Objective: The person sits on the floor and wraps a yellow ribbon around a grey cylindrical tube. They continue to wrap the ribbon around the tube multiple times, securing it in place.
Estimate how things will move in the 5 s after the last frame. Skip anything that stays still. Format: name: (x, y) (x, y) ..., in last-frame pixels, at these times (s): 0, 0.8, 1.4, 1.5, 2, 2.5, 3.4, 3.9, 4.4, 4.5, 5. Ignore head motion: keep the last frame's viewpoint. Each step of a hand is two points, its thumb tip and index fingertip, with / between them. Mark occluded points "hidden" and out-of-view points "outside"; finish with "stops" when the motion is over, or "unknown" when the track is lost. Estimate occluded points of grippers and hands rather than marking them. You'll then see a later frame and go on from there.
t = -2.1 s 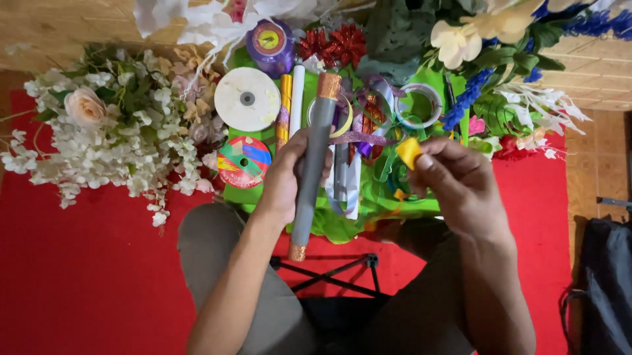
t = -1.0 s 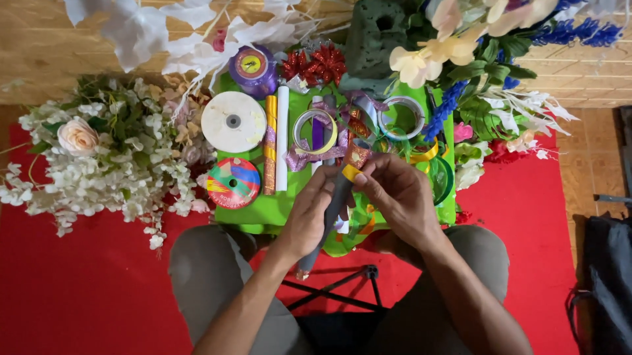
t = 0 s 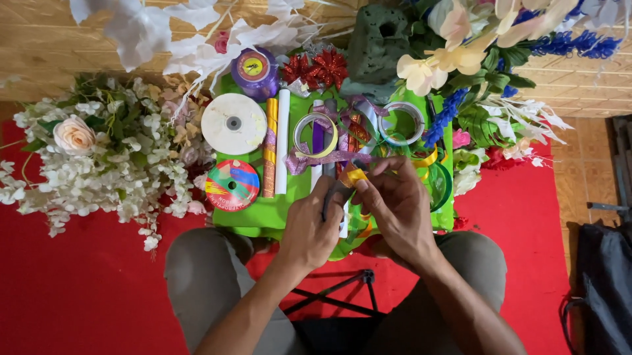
grey tube with copper glitter ends: (328, 205) (317, 211) (317, 211) (316, 212) (314, 216) (312, 219) (307, 222) (308, 222) (309, 223) (308, 223) (301, 228)
yellow satin ribbon: (355, 177) (348, 190) (348, 188) (347, 188) (346, 190) (346, 191) (347, 194) (348, 198) (348, 200) (348, 200) (353, 206)
left hand: (336, 197)/(344, 200) (344, 191)/(344, 214) (338, 192)/(341, 212) (337, 192)/(341, 214) (336, 192)/(340, 215) (338, 192)/(337, 215) (338, 192)/(335, 218) (337, 196)/(344, 218) (344, 203)/(342, 221) (342, 201)/(342, 222) (342, 198)/(337, 223)
right hand: (358, 184)/(367, 172) (350, 199)/(354, 185) (357, 195)/(366, 169) (358, 195)/(364, 169) (357, 195)/(365, 169) (354, 192)/(354, 180) (357, 192)/(353, 187) (358, 194)/(352, 196) (358, 194)/(353, 196) (358, 196)/(353, 199) (365, 200)/(358, 188)

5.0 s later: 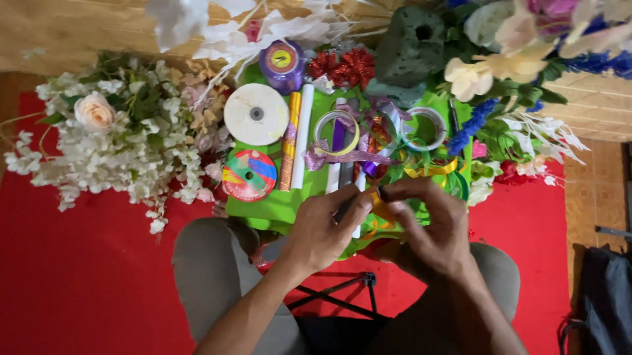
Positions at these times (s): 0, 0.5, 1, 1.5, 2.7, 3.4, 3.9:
grey tube with copper glitter ends: (324, 225) (298, 239) stops
yellow satin ribbon: (379, 207) (357, 232) (357, 236) (359, 237) (385, 226) stops
left hand: (371, 198)/(360, 223) (348, 219)/(336, 235) (347, 228)/(341, 236) (350, 228)/(344, 235) (375, 222)/(358, 210) (372, 223)/(354, 218) (374, 226)/(355, 211)
right hand: (391, 202)/(385, 190) (291, 135)/(289, 131) (280, 135)/(286, 141) (278, 135)/(281, 140) (400, 219)/(402, 220) (394, 222)/(403, 219) (391, 221)/(399, 220)

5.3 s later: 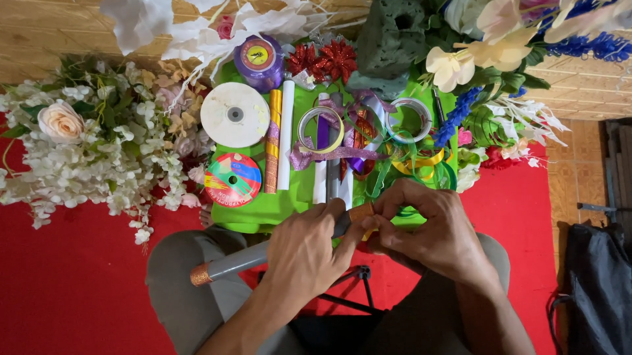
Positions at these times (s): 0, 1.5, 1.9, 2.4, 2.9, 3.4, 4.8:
grey tube with copper glitter ends: (284, 244) (299, 235) (310, 231) (311, 230) (311, 231) (312, 233) (325, 231)
yellow satin ribbon: (369, 230) (380, 244) (377, 246) (375, 245) (375, 244) (374, 245) (361, 232)
left hand: (363, 224)/(341, 216) (374, 237)/(351, 221) (369, 236)/(354, 225) (368, 236)/(352, 223) (369, 237)/(354, 225) (371, 244)/(356, 229) (356, 222)/(347, 236)
right hand: (381, 227)/(388, 219) (386, 227)/(391, 227) (402, 231)/(397, 220) (386, 235)/(394, 233) (376, 243)/(387, 234) (378, 250)/(381, 241) (372, 238)/(377, 234)

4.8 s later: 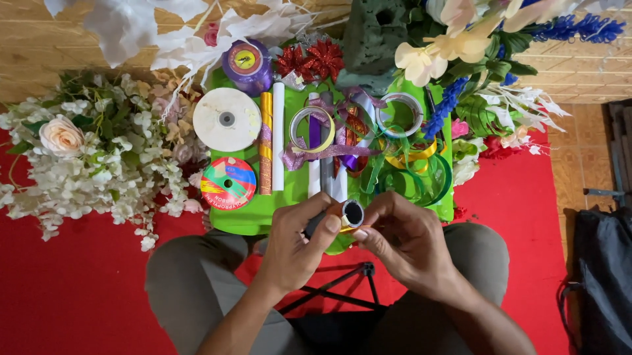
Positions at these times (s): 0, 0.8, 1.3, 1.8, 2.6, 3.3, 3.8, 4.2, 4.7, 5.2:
grey tube with copper glitter ends: (311, 229) (325, 236) (314, 235) (300, 242) (290, 240) (294, 236) (301, 236) (321, 236) (323, 243) (325, 247)
yellow satin ribbon: (347, 229) (335, 231) (349, 235) (357, 226) (361, 231) (360, 226) (354, 222) (351, 227) (342, 230) (342, 232)
left hand: (338, 219)/(334, 233) (318, 222)/(341, 247) (336, 216)/(331, 242) (346, 227)/(336, 231) (350, 221)/(343, 219) (346, 219)/(342, 212) (341, 218)/(345, 219) (338, 218)/(346, 238) (330, 220)/(356, 238) (332, 216)/(340, 229)
right hand: (358, 234)/(363, 229) (356, 238)/(360, 232) (358, 242)/(365, 219) (360, 231)/(368, 207) (369, 221)/(368, 218) (374, 216)/(371, 197) (370, 227)/(374, 199) (371, 231)/(374, 203) (369, 232)/(372, 212) (364, 224)/(361, 215)

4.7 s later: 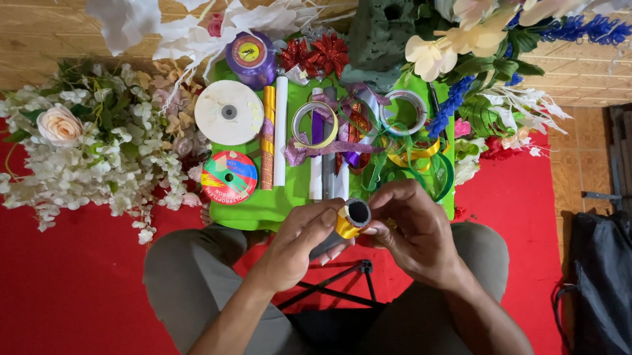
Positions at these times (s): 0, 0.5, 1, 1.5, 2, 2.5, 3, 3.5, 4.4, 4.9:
yellow satin ribbon: (346, 227) (345, 229) (353, 228) (352, 212) (350, 211) (353, 209) (351, 206) (345, 207) (334, 203) (332, 201)
left hand: (334, 216)/(359, 235) (336, 212)/(343, 226) (361, 253)/(339, 228) (350, 229)/(359, 214) (354, 248)/(339, 204) (351, 224)/(353, 196) (332, 196)/(357, 191) (322, 194)/(351, 200) (314, 198)/(334, 187) (316, 196)/(333, 186)
right hand: (372, 229)/(376, 209) (367, 221)/(365, 212) (376, 219)/(371, 212) (374, 209)/(372, 209) (370, 214)/(369, 215) (369, 219)/(367, 220) (366, 219)/(368, 221) (361, 220)/(364, 222) (356, 213)/(342, 187) (356, 212)/(339, 185)

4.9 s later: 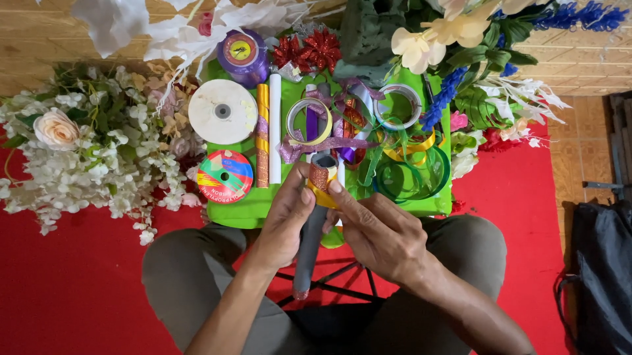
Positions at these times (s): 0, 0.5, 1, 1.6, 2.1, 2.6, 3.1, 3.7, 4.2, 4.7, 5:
grey tube with copper glitter ends: (312, 228) (310, 227) (312, 228) (310, 217) (304, 213) (305, 214) (310, 215) (314, 216) (319, 219) (318, 226) (316, 230)
left hand: (308, 192)/(326, 182) (319, 197)/(329, 187) (321, 199)/(334, 186) (324, 193)/(323, 188) (326, 203)/(306, 186) (327, 197)/(304, 188) (331, 200)/(313, 193) (333, 205)/(321, 192) (336, 207)/(324, 191) (338, 208)/(328, 193) (337, 211)/(333, 197)
right hand: (348, 207)/(328, 180) (348, 216)/(350, 217) (355, 217)/(358, 221) (355, 214)/(357, 216) (350, 222)/(352, 224) (348, 222)/(350, 224) (354, 211)/(359, 221) (345, 197)/(345, 201) stops

